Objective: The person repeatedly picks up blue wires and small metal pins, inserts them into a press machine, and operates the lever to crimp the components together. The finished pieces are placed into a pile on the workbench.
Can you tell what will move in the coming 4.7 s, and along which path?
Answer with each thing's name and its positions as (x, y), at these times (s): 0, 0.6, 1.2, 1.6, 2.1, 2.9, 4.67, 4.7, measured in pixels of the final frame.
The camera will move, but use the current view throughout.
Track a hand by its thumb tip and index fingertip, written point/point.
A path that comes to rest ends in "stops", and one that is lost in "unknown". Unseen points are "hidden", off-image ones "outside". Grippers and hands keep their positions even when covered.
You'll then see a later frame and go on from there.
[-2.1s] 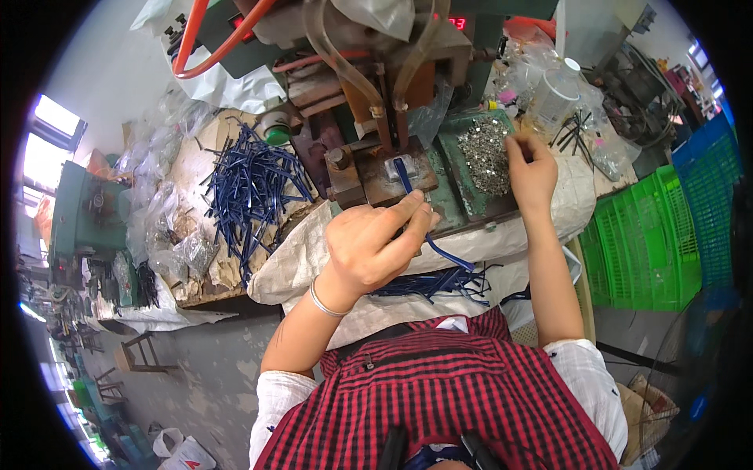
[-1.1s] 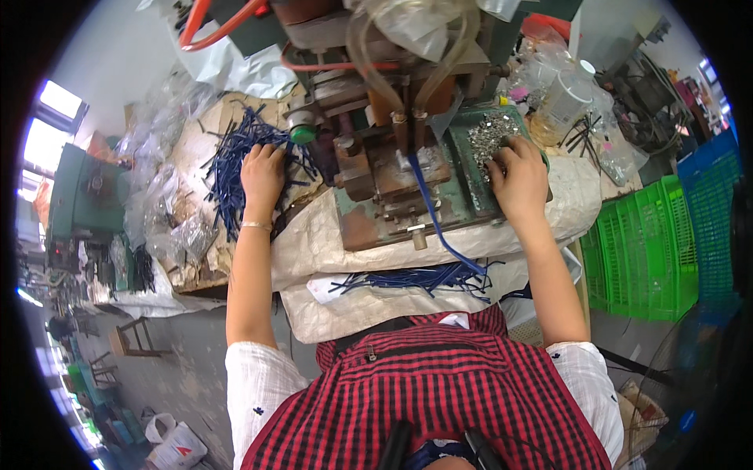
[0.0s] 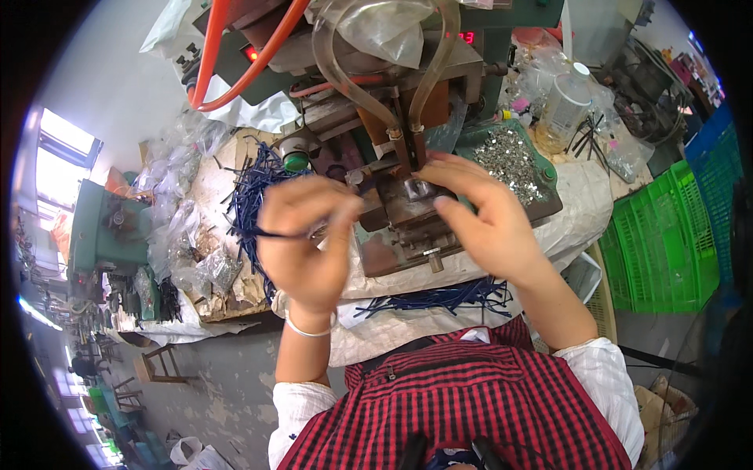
blue plastic strip: (288, 235) (448, 250) (447, 245) (447, 245) (447, 245) hidden hidden hidden
blue plastic strip: hidden hidden hidden hidden (285, 218) (452, 247) hidden hidden
left hand: (353, 198)/(347, 193) (438, 231)/(444, 223) (252, 220)/(250, 216) (284, 257)/(280, 254) (299, 216)/(295, 213) (442, 243)/(450, 234) (416, 264)/(413, 259) (432, 263)/(429, 256)
right hand: (446, 196)/(430, 172) (487, 171)/(488, 160) (515, 145)/(513, 138) (530, 175)/(531, 169) (431, 172)/(438, 141) (490, 177)/(492, 164) (456, 193)/(450, 149) (469, 186)/(461, 151)

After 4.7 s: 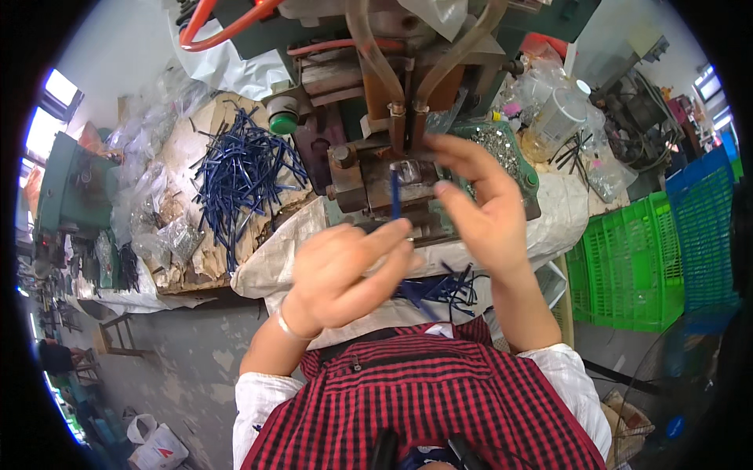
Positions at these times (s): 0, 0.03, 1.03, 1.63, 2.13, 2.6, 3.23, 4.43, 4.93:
blue plastic strip: (398, 241) (410, 239) (430, 238) (430, 238) hidden hidden hidden hidden hidden
blue plastic strip: hidden hidden hidden (240, 223) (244, 119) (424, 236) (421, 240) (421, 240) hidden
blue plastic strip: hidden hidden hidden hidden hidden hidden hidden (251, 197) (428, 234)
left hand: (392, 252)/(391, 246) (408, 252)/(408, 245) (179, 226)/(171, 223) (231, 216)/(235, 210) (264, 119)/(271, 110) (425, 236)/(427, 228) (382, 327)/(392, 314) (268, 186)/(267, 182) (436, 225)/(435, 219)
right hand: (440, 184)/(440, 139) (453, 179)/(450, 143) (491, 169)/(499, 164) (493, 163)/(490, 155) (408, 163)/(416, 119) (491, 172)/(496, 164) (482, 155)/(482, 148) (415, 157)/(426, 125) (489, 177)/(494, 165)

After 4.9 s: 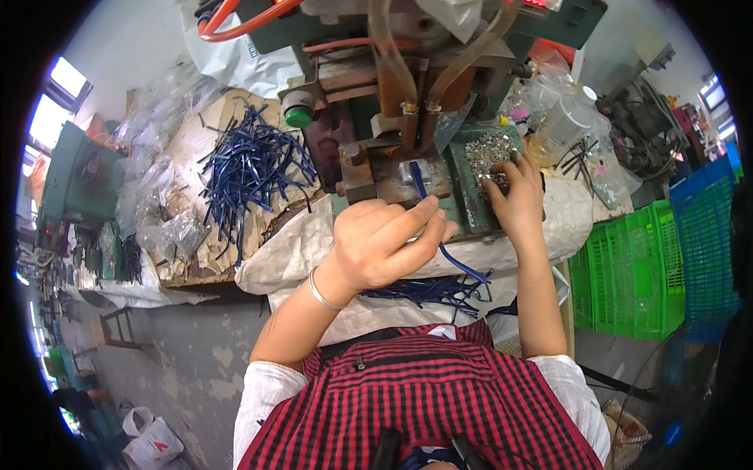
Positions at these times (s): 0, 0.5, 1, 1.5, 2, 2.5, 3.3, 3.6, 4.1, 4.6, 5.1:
blue plastic strip: hidden hidden hidden (279, 163) (408, 242) (431, 235) (429, 235) (429, 235) (429, 235) hidden hidden
blue plastic strip: hidden hidden hidden hidden hidden hidden hidden (265, 163) (275, 198) (432, 234) (433, 235)
left hand: (442, 225)/(442, 218) (355, 246)/(360, 236) (261, 176)/(260, 174) (284, 160)/(281, 162) (414, 245)/(411, 238) (427, 234)/(432, 231) (276, 179)/(280, 168) (278, 159)/(270, 158) (289, 186)/(279, 181) (434, 229)/(434, 225) (314, 255)/(316, 243)
right hand: (494, 180)/(500, 168) (501, 176)/(507, 173) (513, 183)/(516, 175) (428, 161)/(437, 140) (440, 179)/(442, 138) (493, 173)/(498, 168) (521, 185)/(524, 177) (481, 177)/(483, 162) (421, 156)/(434, 128) (494, 182)/(501, 168) (491, 177)/(500, 167)

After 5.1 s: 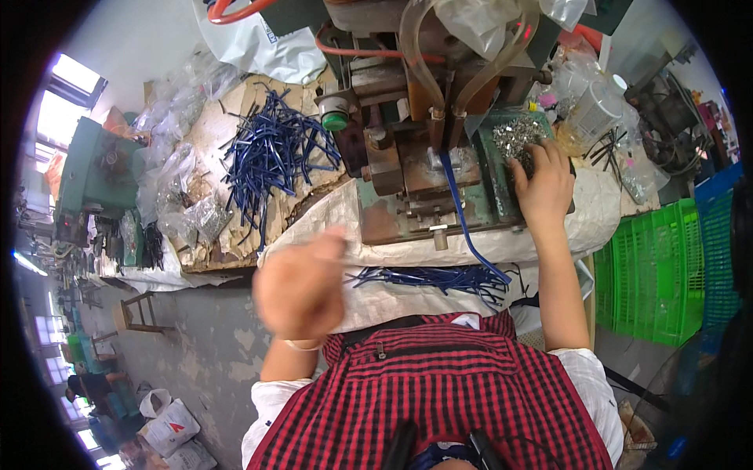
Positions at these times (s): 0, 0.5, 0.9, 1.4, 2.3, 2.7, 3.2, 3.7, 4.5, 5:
blue plastic strip: hidden hidden (274, 148) (283, 139) (457, 220) (459, 228) (459, 228) (459, 228) hidden hidden
blue plastic strip: hidden hidden hidden hidden hidden hidden (280, 153) (410, 226) (458, 223) (458, 223)
left hand: (334, 244)/(336, 232) (301, 167)/(305, 157) (267, 146)/(271, 137) (327, 131)/(312, 120) (443, 250)/(450, 235) (267, 170)/(276, 159) (283, 157)/(281, 149) (419, 226)/(412, 221) (383, 225)/(386, 217) (280, 169)/(282, 165)
right hand: (518, 163)/(528, 153) (544, 163)/(545, 157) (483, 144)/(484, 132) (452, 169)/(462, 120) (537, 142)/(542, 136) (530, 142)/(531, 133) (472, 148)/(478, 127) (453, 155)/(465, 111) (503, 144)/(508, 139) (527, 135)/(530, 126)

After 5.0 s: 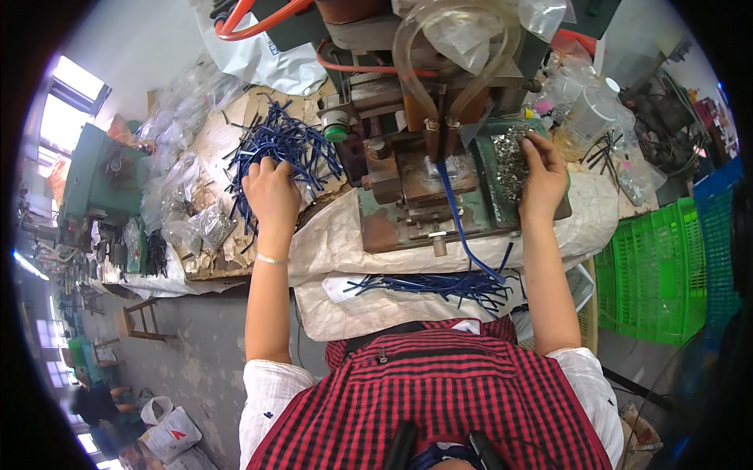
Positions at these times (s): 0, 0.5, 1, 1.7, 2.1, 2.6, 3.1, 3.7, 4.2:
blue plastic strip: hidden (279, 168) (422, 247) (456, 232) (456, 232) (456, 232) hidden hidden hidden
blue plastic strip: hidden hidden hidden hidden hidden (283, 162) (325, 221) (442, 233) (446, 237)
left hand: (286, 177)/(288, 173) (286, 165)/(282, 160) (433, 232)/(432, 219) (419, 238)/(431, 228) (295, 153)/(275, 163) (293, 157)/(287, 156) (372, 191)/(357, 189) (467, 219)/(462, 213) (338, 227)/(337, 215)
right hand: (526, 145)/(529, 136) (464, 158)/(468, 142) (455, 174)/(462, 131) (507, 159)/(510, 149) (520, 146)/(520, 138) (504, 162)/(500, 149) (448, 155)/(452, 113) (496, 176)/(493, 168) (472, 178)/(465, 171)

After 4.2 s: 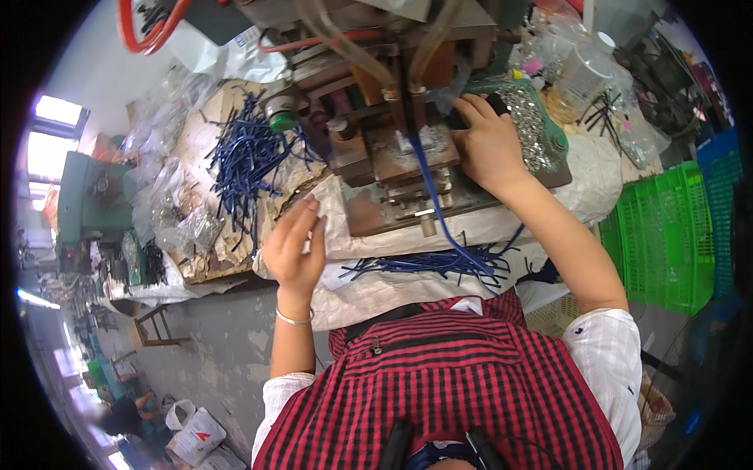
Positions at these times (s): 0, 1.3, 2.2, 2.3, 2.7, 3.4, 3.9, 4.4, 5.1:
blue plastic strip: hidden hidden hidden hidden (246, 145) (256, 194) (438, 204) (433, 209) (433, 209)
left hand: (318, 214)/(313, 203) (425, 231)/(423, 217) (288, 174)/(285, 172) (290, 175)/(287, 174) (273, 131)/(268, 133) (269, 179)/(266, 177) (452, 206)/(449, 201) (271, 232)/(263, 227) (251, 171)/(250, 168)
right hand: (459, 146)/(451, 139) (436, 157)/(441, 87) (511, 97)/(512, 85) (509, 96)/(512, 84) (558, 131)/(560, 121) (420, 125)/(432, 79) (514, 136)/(517, 127) (561, 129)/(550, 118) (537, 146)/(535, 138)

